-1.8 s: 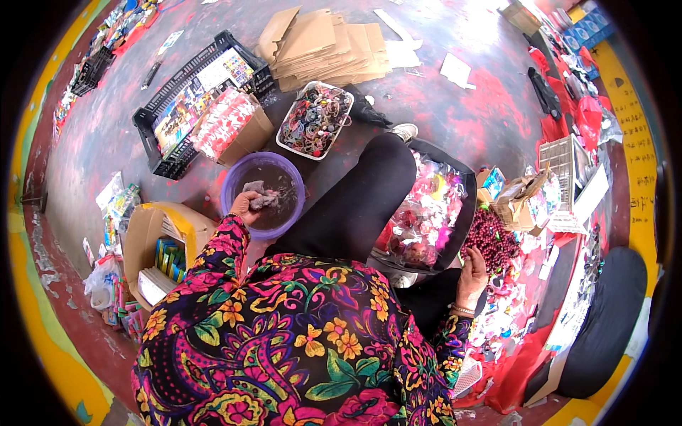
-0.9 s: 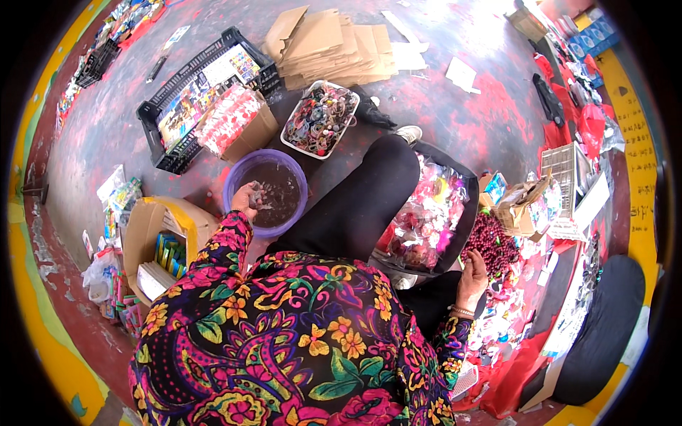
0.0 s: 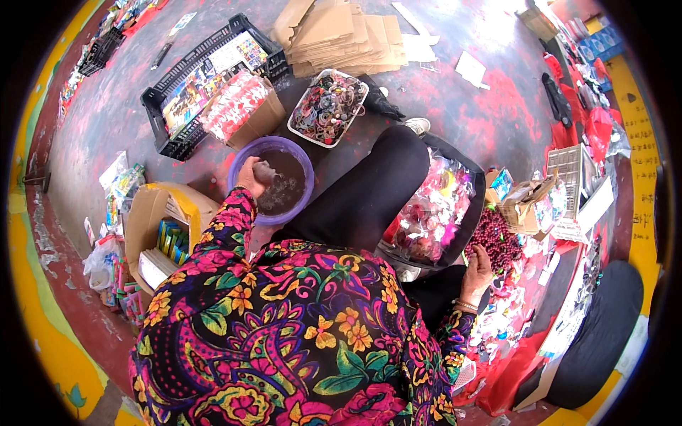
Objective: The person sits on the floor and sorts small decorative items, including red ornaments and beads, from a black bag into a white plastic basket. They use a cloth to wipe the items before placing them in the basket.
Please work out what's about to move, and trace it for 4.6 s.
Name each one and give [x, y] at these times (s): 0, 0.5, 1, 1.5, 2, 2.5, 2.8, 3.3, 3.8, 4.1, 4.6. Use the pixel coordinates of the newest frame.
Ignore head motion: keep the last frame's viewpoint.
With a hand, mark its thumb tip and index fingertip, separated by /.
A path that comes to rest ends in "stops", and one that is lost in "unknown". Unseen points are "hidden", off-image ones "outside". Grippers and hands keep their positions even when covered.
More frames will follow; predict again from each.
gray-purple cloth: [264, 173] [265, 175] [260, 167] [260, 170] [255, 165] [258, 191] [337, 129] [439, 248] [451, 245] [477, 280] [499, 277]
left hand: [260, 157]/[264, 161] [262, 159]/[263, 158] [259, 152]/[257, 150] [250, 148]/[253, 158] [250, 143]/[252, 152] [259, 165]/[264, 166] [331, 114]/[342, 105] [437, 225]/[458, 222] [475, 246]/[480, 243] [453, 334]/[476, 331] [435, 194]/[433, 195]

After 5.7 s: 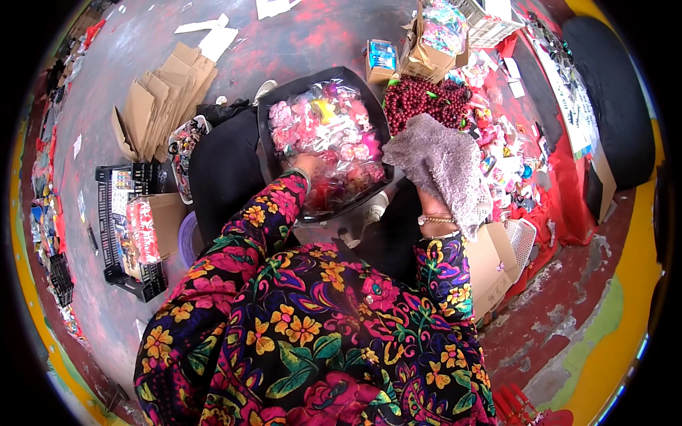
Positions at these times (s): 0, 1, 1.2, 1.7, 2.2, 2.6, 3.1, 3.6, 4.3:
gray-purple cloth: [443, 165] [353, 206] [365, 202] [413, 185] [360, 201] [390, 192] [356, 206] [389, 159] [315, 213]
round crimson ornament in clear packet: hidden hidden hidden [348, 166] [347, 167] [345, 168] [349, 150] [332, 147] [290, 130]
left hand: [326, 162]/[322, 158] [339, 147]/[363, 141] [354, 164]/[373, 159] [338, 155]/[360, 135] [357, 203]/[374, 184] [334, 152]/[358, 133] [327, 140]/[346, 122] [318, 134]/[332, 112] [272, 127]/[291, 104]
right hand: [467, 161]/[449, 139] [350, 172]/[365, 133] [368, 165]/[379, 128] [397, 158]/[389, 130] [367, 164]/[350, 152] [411, 154]/[385, 143] [365, 156]/[353, 143] [424, 157]/[407, 125] [322, 209]/[309, 181]

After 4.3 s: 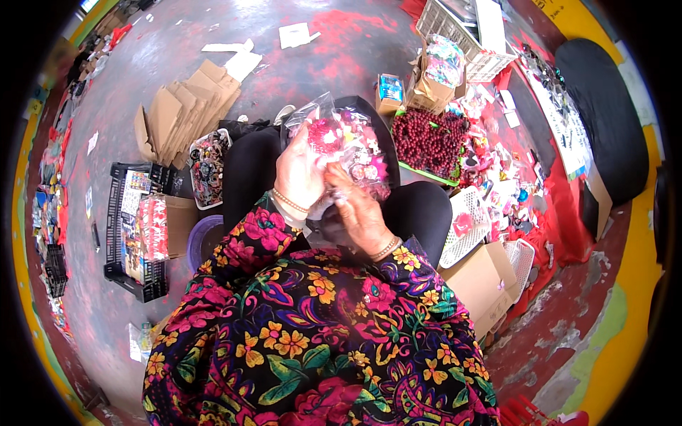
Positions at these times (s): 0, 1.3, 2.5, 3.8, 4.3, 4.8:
gray-purple cloth: [335, 202] [343, 201] [296, 162] [317, 164] stops
round crimson ornament in clear packet: [319, 133] [333, 160] [457, 214] [456, 220] [460, 207] [451, 209]
left hand: [305, 128]/[321, 113] [313, 149]/[333, 144] [268, 115]/[287, 117] [301, 122]/[315, 128] [303, 124]/[316, 132] [306, 128]/[318, 135]
right hand: [341, 199]/[332, 174] [361, 176]/[360, 169] [457, 220]/[453, 220] [454, 219]/[455, 221] [459, 206]/[460, 214] [461, 215]/[464, 217]

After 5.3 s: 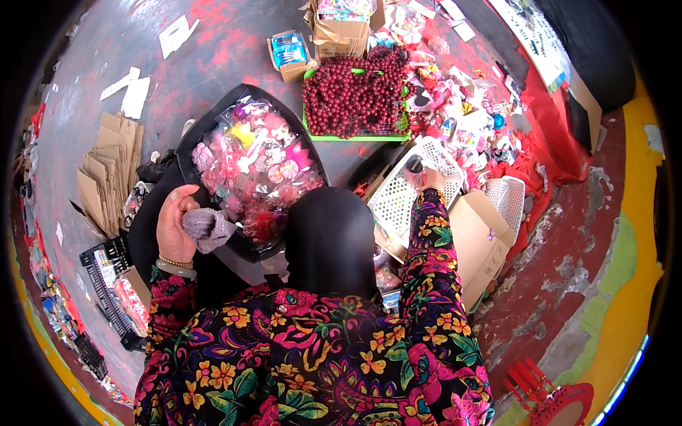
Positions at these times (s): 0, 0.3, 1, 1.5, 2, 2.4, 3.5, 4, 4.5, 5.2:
gray-purple cloth: [209, 227] [211, 223] [212, 225] [216, 225] [208, 229] [152, 275] hidden hidden hidden hidden
white perforated plastic basket: [413, 192] [413, 192] [413, 192] [417, 195] [422, 194] [445, 147] [161, 359] [161, 355] [186, 329] [178, 326]
round crimson ornament in clear packet: [415, 166] [420, 173] [419, 167] [422, 171] [429, 168] [453, 72] [212, 168] [214, 173] [246, 187] [227, 193]
red flower ornament in clear packet: [428, 189] [428, 189] [428, 189] [428, 189] [434, 188] [467, 124] [183, 273] [193, 287] [216, 267] [200, 253]
left hand: [175, 190]/[194, 186] [176, 188]/[195, 184] [181, 188]/[200, 185] [186, 187]/[204, 184] [170, 197]/[188, 189] [107, 251]/[120, 228] [192, 279]/[151, 208] [182, 283]/[171, 220] [204, 259]/[209, 215] [198, 267]/[200, 220]
right hand: [427, 167]/[424, 173] [433, 171]/[432, 175] [426, 182]/[423, 179] [445, 189]/[450, 186] [438, 213]/[436, 216] [479, 167]/[474, 161] [206, 196]/[218, 181] [196, 180]/[199, 176] [228, 184]/[236, 167] [242, 230]/[214, 213]

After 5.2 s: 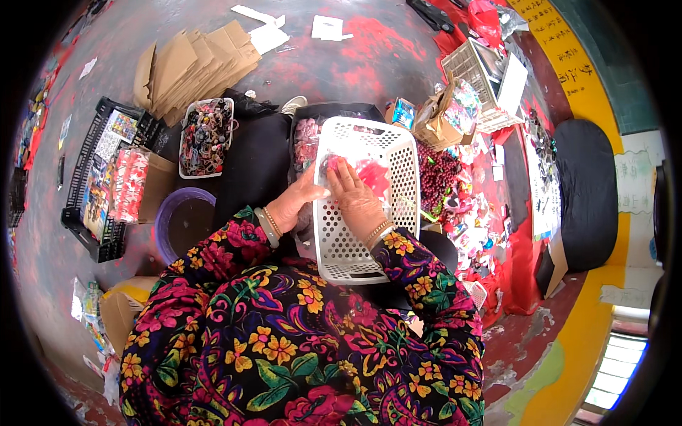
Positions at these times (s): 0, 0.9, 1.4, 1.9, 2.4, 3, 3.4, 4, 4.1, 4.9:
white perforated plastic basket: [365, 200] [365, 200] [324, 98] [309, 69] [341, 94] [344, 96] [368, 151] [370, 163] stops
round crimson ornament in clear packet: [335, 166] [338, 165] [272, 62] [259, 56] [292, 63] [297, 75] [333, 124] [344, 134] stops
red flower ornament in clear packet: [372, 178] [372, 166] [321, 49] [299, 42] [336, 57] [339, 72] [371, 133] [375, 146] [376, 145] hidden
red flower ornament in clear packet: hidden hidden [330, 211] [330, 211] [329, 212] [453, 151] [475, 149] [408, 132] [404, 138] [392, 139]
left hand: [325, 189]/[333, 164] [329, 185]/[338, 163] [245, 76]/[268, 71] [252, 63]/[258, 55] [284, 71]/[291, 67] [294, 85]/[300, 78] [325, 127]/[336, 125] [345, 142]/[349, 127] [348, 144]/[352, 127] [349, 146]/[354, 126]
right hand: [341, 195]/[333, 169] [371, 203]/[365, 199] [457, 152]/[454, 145] [357, 195]/[359, 191] [338, 213]/[337, 210] [463, 170]/[459, 165] [469, 171]/[469, 170] [407, 157]/[408, 149] [399, 158]/[400, 150] [385, 161]/[387, 142]

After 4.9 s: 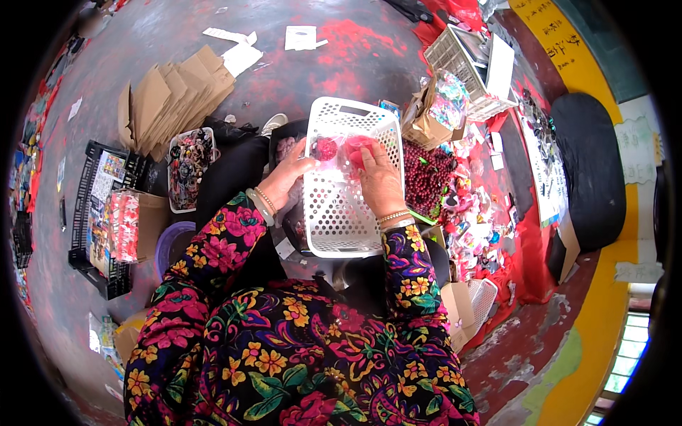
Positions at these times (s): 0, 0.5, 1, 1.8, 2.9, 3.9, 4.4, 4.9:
gray-purple cloth: hidden hidden hidden [500, 248] [413, 333] hidden hidden hidden
white perforated plastic basket: [352, 177] [353, 178] [335, 113] [296, 99] [299, 106] [313, 123] [318, 128] [315, 123]
round crimson ornament in clear packet: [325, 149] [327, 150] [287, 108] [258, 90] [261, 97] [272, 105] stops
red flower ornament in clear packet: [359, 151] [361, 152] [326, 85] [305, 74] [307, 83] [316, 87] [324, 91] [314, 93]
left hand: [320, 164]/[327, 141] [320, 163]/[328, 140] [267, 118]/[283, 108] [234, 98]/[252, 86] [236, 103]/[257, 89] [249, 117]/[266, 107] [256, 121]/[272, 112] [255, 116]/[273, 106]
right hand: [366, 171]/[366, 151] [367, 166]/[370, 140] [341, 193]/[340, 177] [511, 250]/[510, 240] [477, 232]/[475, 224] [359, 201]/[381, 195] [358, 200]/[368, 201] [375, 185]/[372, 182]

